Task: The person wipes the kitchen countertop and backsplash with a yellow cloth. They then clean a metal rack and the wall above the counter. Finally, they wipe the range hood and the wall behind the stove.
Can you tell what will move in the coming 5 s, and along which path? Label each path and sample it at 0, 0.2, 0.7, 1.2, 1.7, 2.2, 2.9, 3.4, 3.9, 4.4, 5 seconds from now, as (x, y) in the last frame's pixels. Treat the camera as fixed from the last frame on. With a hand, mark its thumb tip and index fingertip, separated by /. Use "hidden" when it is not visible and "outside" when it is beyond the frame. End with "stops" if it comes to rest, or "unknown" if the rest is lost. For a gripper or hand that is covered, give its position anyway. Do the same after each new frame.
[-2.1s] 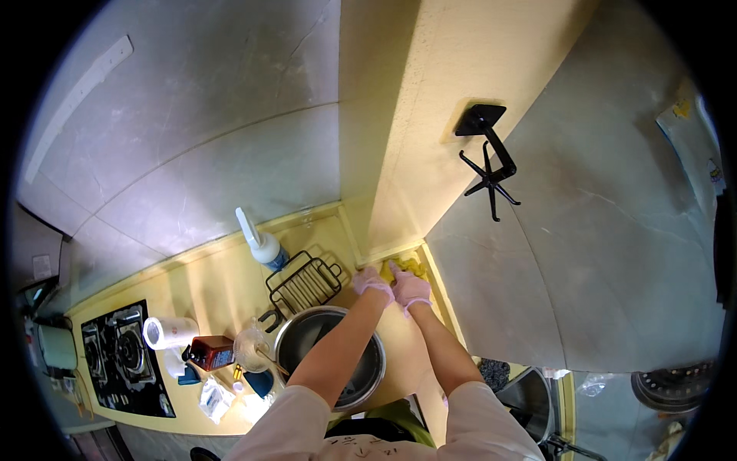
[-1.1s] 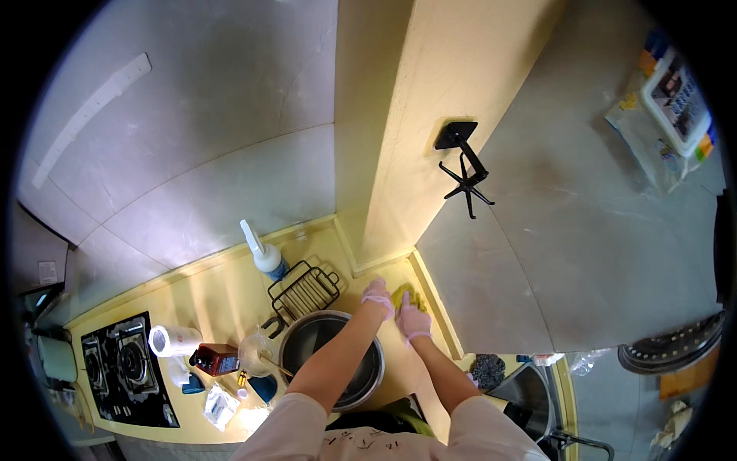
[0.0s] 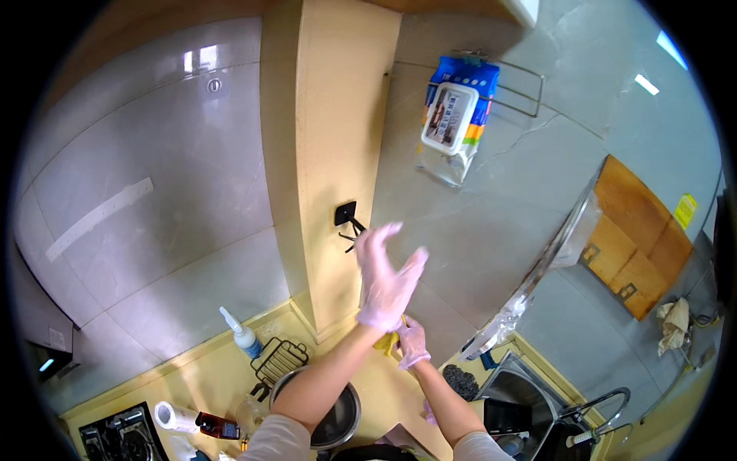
yellow cloth: (389, 340) (401, 332) (479, 262) (415, 176) (536, 151) (594, 31) (612, 59) (394, 42) (400, 52) (386, 217) (406, 210)
blue wet wipes pack: (456, 119) (456, 119) (441, 95) (441, 92) (440, 103) (445, 110) (454, 116) stops
bent silver wire rack: (507, 88) (507, 88) (507, 88) (507, 88) (507, 88) (507, 88) (507, 88) (507, 88) (507, 88) (500, 74) (495, 47)
left hand: (416, 257)/(385, 227) (468, 172)/(411, 114) (434, 114)/(413, 84) (431, 109)/(413, 82) (438, 137)/(402, 100) (444, 145)/(405, 111) (440, 155)/(403, 123) (397, 46)/(385, 33) (373, 45)/(379, 29) (443, 138)/(420, 144) (441, 143)/(407, 131)
right hand: (393, 319)/(389, 319) (409, 325)/(403, 324) (473, 269)/(485, 249) (403, 182)/(402, 168) (508, 147)/(521, 117) (578, 33)/(565, 9) (596, 71)/(581, 45) (516, 294)/(496, 232) (542, 282)/(531, 254) (521, 66)/(515, 72) (548, 45)/(536, 56)

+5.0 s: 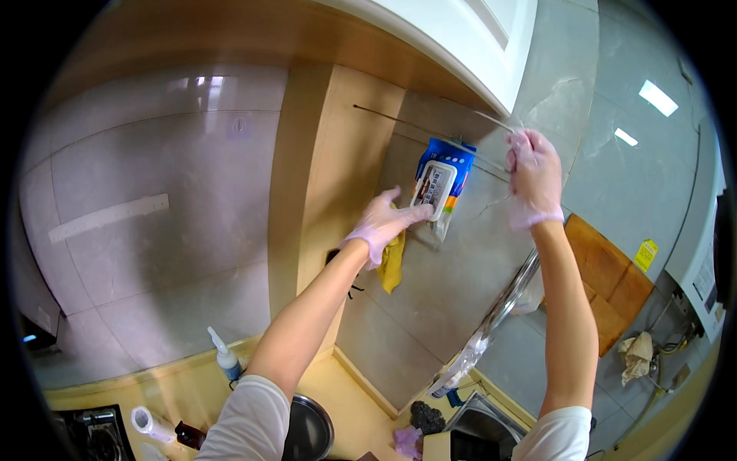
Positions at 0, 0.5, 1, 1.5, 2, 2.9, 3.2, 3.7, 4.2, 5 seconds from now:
yellow cloth: (391, 260) (367, 368) (348, 378) (357, 388) (368, 403) (331, 365) (376, 418) (367, 412) (364, 402) (360, 383)
bent silver wire rack: (474, 138) (366, 322) (362, 391) (376, 402) (379, 405) (369, 408) (370, 384) (372, 379) (376, 406) (381, 408)
left hand: (424, 210)/(398, 196) (353, 353)/(363, 342) (327, 352)/(325, 347) (350, 363)/(346, 356) (360, 373)/(370, 377) (320, 340)/(330, 342) (372, 385)/(375, 383) (366, 391)/(369, 382) (358, 399)/(370, 391) (373, 388)/(387, 366)
right hand: (517, 135)/(507, 143) (403, 346)/(396, 345) (395, 403)/(388, 401) (406, 413)/(397, 417) (392, 428)/(389, 428) (395, 430)/(390, 430) (384, 417)/(383, 416) (391, 412)/(388, 407) (402, 411)/(399, 407) (394, 417)/(392, 421)

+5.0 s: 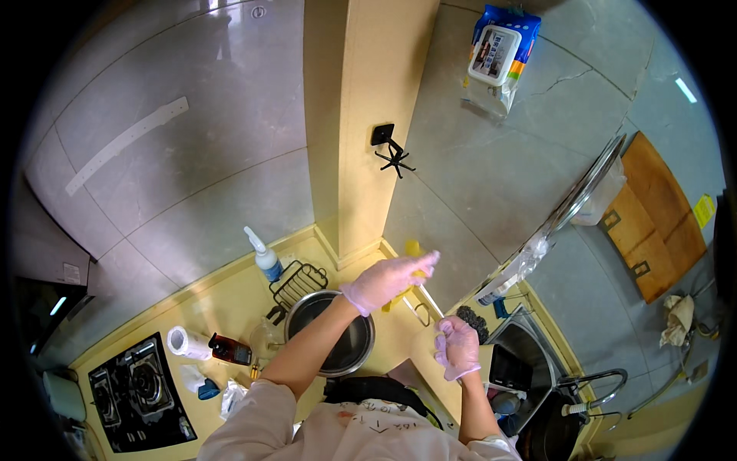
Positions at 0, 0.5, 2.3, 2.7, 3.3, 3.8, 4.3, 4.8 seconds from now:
yellow cloth: (408, 277) (395, 315) (407, 273) (413, 284) (419, 297) (421, 307) (433, 297) (432, 300)
bent silver wire rack: (428, 309) (436, 311) (422, 280) (429, 264) (443, 273) (434, 278) (453, 271) (440, 274)
left hand: (421, 284)/(440, 258) (416, 294)/(424, 283) (386, 241)/(397, 239) (403, 270)/(414, 261) (416, 287)/(421, 282) (428, 285)/(435, 292) (422, 273)/(433, 275) (438, 288)/(433, 285)
right hand: (441, 321)/(437, 326) (460, 320)/(458, 321) (429, 309)/(426, 312) (435, 294)/(426, 303) (445, 288)/(434, 297) (448, 294)/(449, 298) (447, 291)/(438, 296) (443, 299)/(442, 296)

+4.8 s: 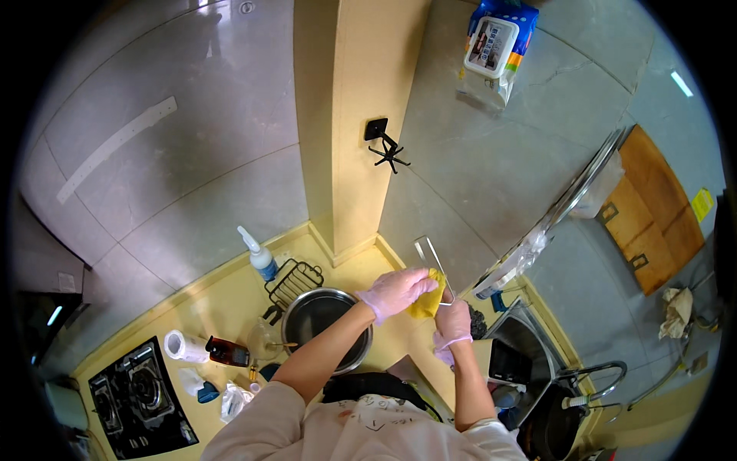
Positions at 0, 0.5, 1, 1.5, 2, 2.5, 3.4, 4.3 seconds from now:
yellow cloth: (428, 297) (419, 302) (429, 299) (427, 301) (406, 268) (430, 287) (413, 306) (406, 296)
bent silver wire rack: (435, 271) (431, 281) (445, 294) (445, 293) (418, 284) (435, 264) (417, 270) (425, 278)
left hand: (434, 286)/(429, 282) (423, 297)/(418, 295) (431, 292)/(427, 286) (422, 277)/(434, 280) (410, 254)/(416, 254) (426, 276)/(432, 277) (412, 294)/(418, 295) (413, 297)/(415, 286)
right hand: (439, 296)/(438, 293) (451, 284)/(452, 281) (478, 262)/(472, 276) (473, 284)/(459, 294) (448, 327)/(453, 313) (417, 315)/(426, 303) (413, 316)/(418, 313) (424, 301)/(435, 295)

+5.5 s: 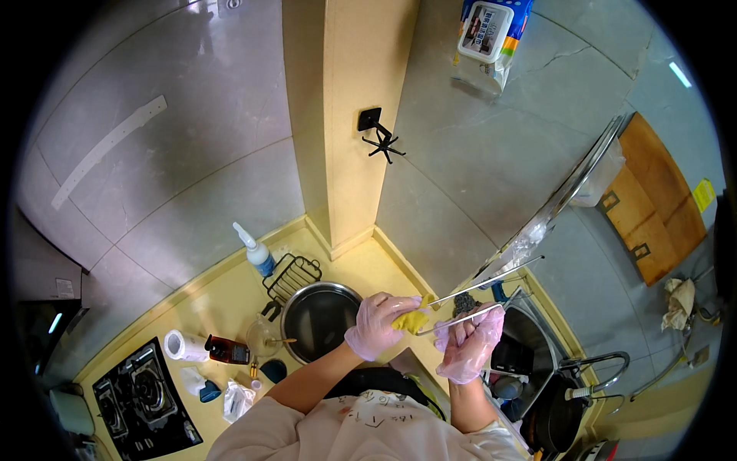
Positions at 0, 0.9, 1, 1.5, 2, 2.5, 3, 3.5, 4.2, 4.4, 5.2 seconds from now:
yellow cloth: (413, 317) (446, 330) (450, 327) (463, 309) (470, 320) (415, 324) (431, 308) (424, 292) (421, 302) (419, 308) (398, 297)
bent silver wire rack: (463, 305) (459, 352) (453, 349) (475, 323) (496, 329) (538, 304) (522, 305) (479, 305) (474, 302) (466, 305) (446, 302)
left hand: (406, 320)/(420, 309) (431, 330)/(447, 315) (435, 327)/(451, 312) (443, 307)/(453, 298) (460, 322)/(458, 309) (425, 298)/(436, 307) (425, 293)/(431, 280) (412, 271)/(416, 258) (412, 285)/(419, 265) (414, 280)/(420, 266) (401, 273)/(412, 272)
right hand: (498, 307)/(482, 319) (454, 351)/(468, 350) (461, 354)/(460, 357) (512, 335)/(501, 346) (525, 338)/(523, 339) (594, 310)/(590, 325) (573, 317)/(573, 326) (518, 314)/(524, 318) (521, 312)/(524, 315) (507, 313)/(510, 316) (483, 314)/(489, 317)

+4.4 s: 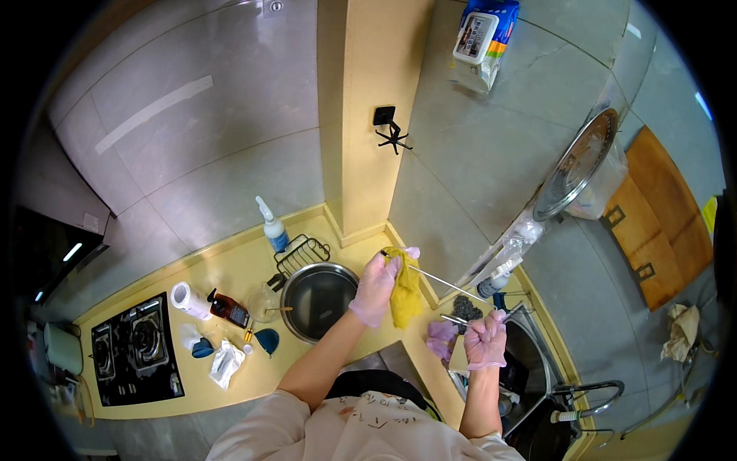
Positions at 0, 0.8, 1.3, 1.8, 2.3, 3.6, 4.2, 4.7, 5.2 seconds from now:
yellow cloth: (404, 288) (387, 276) (387, 273) (430, 300) (415, 290) (415, 312) (431, 304) (418, 269) (399, 332)
bent silver wire rack: (456, 300) (436, 293) (443, 292) (410, 288) (411, 295) (478, 315) (460, 312) (454, 281) (432, 330)
left hand: (402, 260)/(411, 249) (393, 253)/(403, 255) (381, 242)/(392, 238) (426, 292)/(431, 279) (425, 287)/(425, 283) (439, 298)/(440, 301) (436, 273)/(446, 281) (427, 280)/(421, 269) (423, 332)/(423, 332)
right hand: (496, 314)/(498, 316) (471, 311)/(476, 313) (483, 315)/(487, 315) (451, 307)/(454, 307) (441, 299)/(432, 295) (517, 313)/(506, 328) (445, 341)/(455, 347) (466, 297)/(486, 276) (447, 286)/(438, 296)

